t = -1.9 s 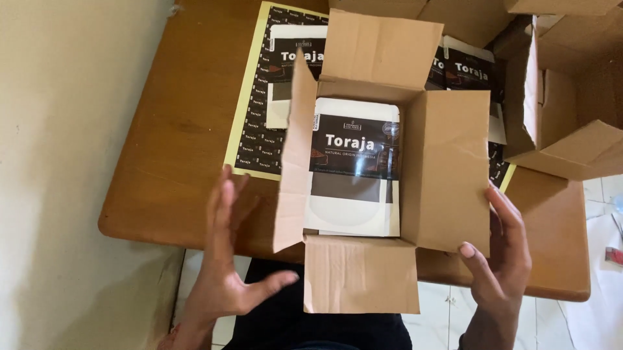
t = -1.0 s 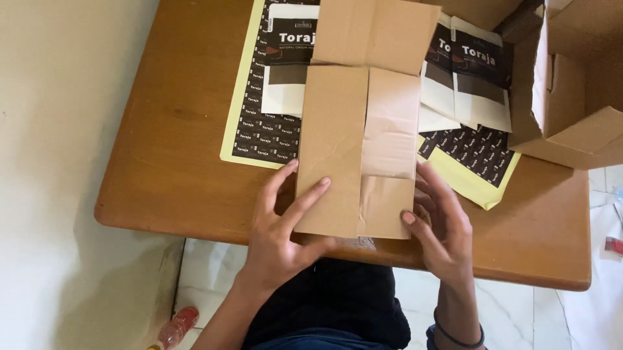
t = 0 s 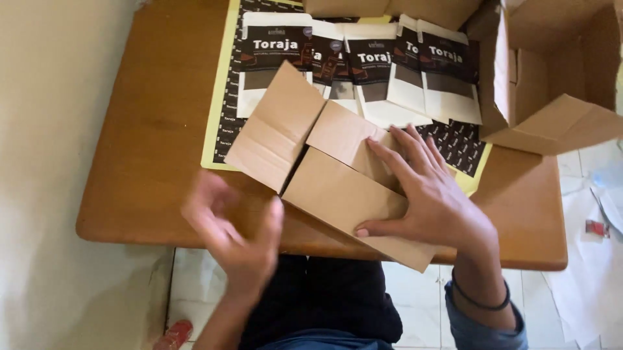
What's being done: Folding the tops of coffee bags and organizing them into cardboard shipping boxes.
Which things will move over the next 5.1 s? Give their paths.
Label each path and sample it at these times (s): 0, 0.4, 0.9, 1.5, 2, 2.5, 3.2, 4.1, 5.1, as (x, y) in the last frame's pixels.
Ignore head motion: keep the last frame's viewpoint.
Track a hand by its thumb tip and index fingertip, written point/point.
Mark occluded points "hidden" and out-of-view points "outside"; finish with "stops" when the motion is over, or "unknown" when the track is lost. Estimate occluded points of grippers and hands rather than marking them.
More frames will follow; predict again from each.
small cardboard box filled with pouches: (358, 183) (363, 187) (366, 184) (363, 182) (357, 181) (360, 177) (366, 176) (343, 180) (366, 201)
left hand: (273, 203)/(217, 181) (284, 159)/(276, 141) (287, 169)/(277, 133) (296, 161)/(317, 148) (324, 203)/(323, 158) (337, 200)/(323, 144) (337, 222)/(325, 144) (290, 161)/(264, 114) (269, 277)/(271, 164)
right hand: (359, 235)/(371, 140) (338, 167)/(343, 121) (338, 141)/(345, 104) (394, 107)/(368, 105) (339, 135)/(332, 114) (346, 191)/(353, 130) (337, 237)/(353, 133) (342, 231)/(369, 177) (493, 231)/(430, 156)

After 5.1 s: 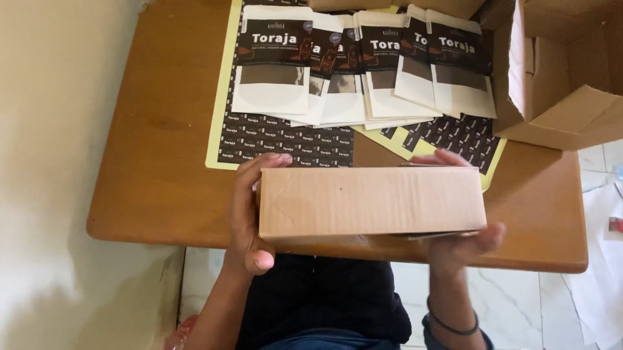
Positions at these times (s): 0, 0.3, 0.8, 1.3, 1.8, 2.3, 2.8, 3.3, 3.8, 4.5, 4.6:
small cardboard box filled with pouches: (370, 201) (372, 211) (395, 164) (379, 213) (365, 192) (385, 189) (337, 150) (205, 144) (144, 30) (137, 2) (137, 3)
left hand: (269, 281)/(273, 164) (296, 263)/(268, 169) (296, 215)/(266, 160) (328, 293)/(289, 140) (327, 259)/(275, 157) (338, 250)/(291, 167) (287, 187)/(240, 143) (154, 176)/(119, 136) (96, 117)/(42, 95) (167, 77)/(99, 54) (170, 79)/(100, 53)
right hand: (506, 234)/(438, 154) (487, 236)/(431, 171) (466, 228)/(523, 134) (440, 279)/(432, 139) (401, 250)/(432, 196) (375, 236)/(386, 217) (354, 201)/(386, 150) (239, 237)/(262, 148) (160, 79)/(194, 41) (173, 69)/(182, 44) (175, 66)/(181, 46)

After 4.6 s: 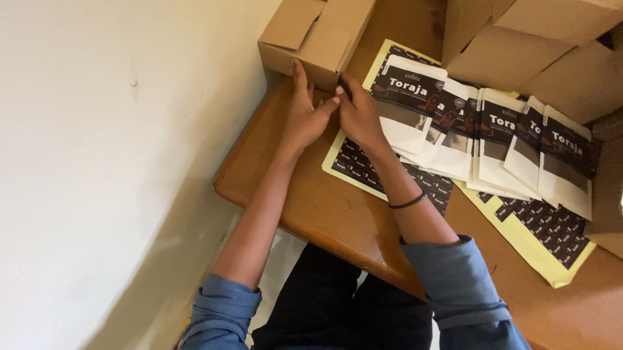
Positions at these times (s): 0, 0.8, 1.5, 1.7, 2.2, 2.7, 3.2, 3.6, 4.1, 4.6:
empty open cardboard box: (555, 19) (555, 19) (555, 19) (555, 19) outside outside (390, 155) (310, 149) (271, 128) (268, 117)
left hand: (337, 96)/(292, 61) (415, 102)/(410, 74) (496, 138)/(495, 120) (539, 132)/(542, 115) (578, 151)/(578, 134) outside/(601, 94) (353, 163)/(314, 91) (267, 170)/(235, 159) (209, 144)/(182, 147) (376, 176)/(380, 176)
right hand: (339, 87)/(343, 73) (475, 118)/(479, 98) (541, 135)/(563, 126) outside outside outside (464, 191)/(445, 168) (426, 104)/(393, 122) (375, 128)/(335, 137) (499, 128)/(429, 119)

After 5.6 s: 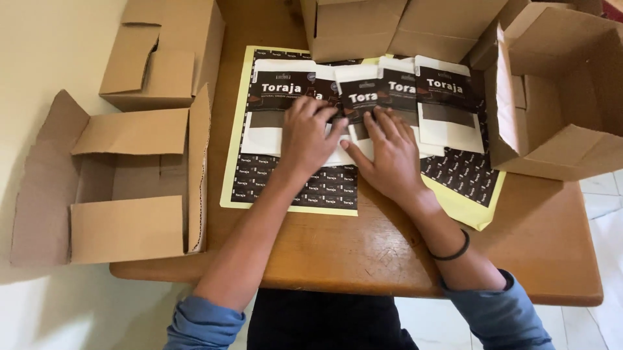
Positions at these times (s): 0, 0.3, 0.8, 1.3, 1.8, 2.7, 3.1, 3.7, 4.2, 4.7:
black and white Toraja coffee pouch: (399, 102) (376, 113) (358, 114) (361, 98) (371, 90) (364, 99) (375, 105) (371, 101) (367, 115) (369, 128)
black and white Toraja coffee pouch: (360, 109) (334, 120) (334, 140) (353, 116) stops
left hand: (344, 122)/(335, 113) (339, 113)/(324, 93) (347, 123)/(331, 114) (349, 132)/(324, 89) (364, 144)/(357, 125) (351, 137)/(345, 136) (357, 141)/(350, 136) (347, 125)/(346, 135) (369, 133)/(359, 136) (371, 145)/(358, 142)
right hand: (341, 142)/(362, 116) (337, 154)/(336, 133) (357, 141)/(379, 116) (372, 129)/(401, 101) (364, 142)/(372, 125) (371, 135)/(377, 125) (372, 130)/(374, 128) (403, 111)/(384, 118) (366, 138)/(372, 130) (375, 133)/(379, 129)

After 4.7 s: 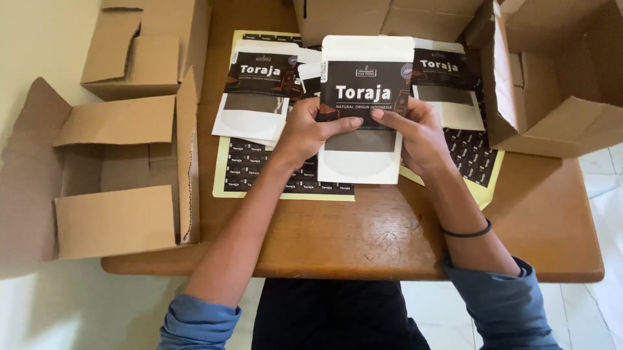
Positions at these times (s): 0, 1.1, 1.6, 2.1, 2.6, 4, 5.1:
black and white Toraja coffee pouch: (363, 109) (359, 134) (360, 149) (359, 156) (360, 158) (359, 147) (362, 146)
left hand: (365, 123)/(352, 120) (359, 107)/(351, 102) (361, 109)/(353, 111) (363, 112)/(357, 111) (356, 117)/(351, 115) (346, 104)/(330, 82) (337, 99)/(321, 88)
right hand: (369, 111)/(373, 107) (368, 113)/(371, 106) (367, 115)/(372, 110) (366, 111)/(371, 114) (367, 111)/(373, 113) (390, 103)/(400, 82) (395, 99)/(403, 81)

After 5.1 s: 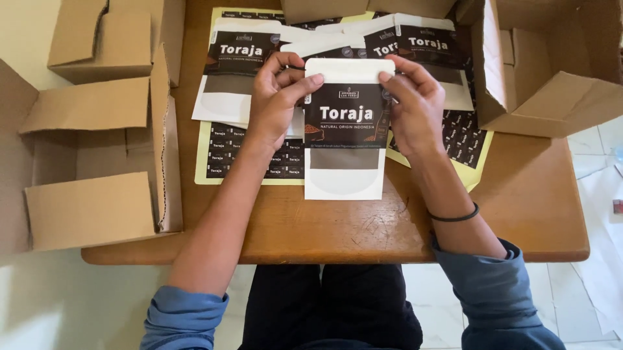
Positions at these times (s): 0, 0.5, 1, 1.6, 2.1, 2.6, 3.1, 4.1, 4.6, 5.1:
black and white Toraja coffee pouch: (347, 128) (344, 136) (349, 134) (352, 137) (350, 140) (346, 138) (343, 141) (345, 135) (347, 129) (349, 127)
left hand: (319, 79)/(303, 67) (312, 64)/(308, 110) (317, 66)/(309, 109) (330, 70)/(303, 114) (340, 76)/(306, 118) (347, 85)/(333, 104) (338, 96)/(332, 99) (342, 90)/(325, 65) (338, 86)/(322, 57) (331, 80)/(317, 52)
right hand: (380, 79)/(388, 59) (380, 72)/(374, 72) (398, 68)/(382, 104) (386, 75)/(376, 105) (368, 76)/(364, 102) (352, 84)/(357, 95) (350, 93)/(357, 82) (364, 90)/(373, 64) (373, 84)/(384, 60) (382, 78)/(393, 56)

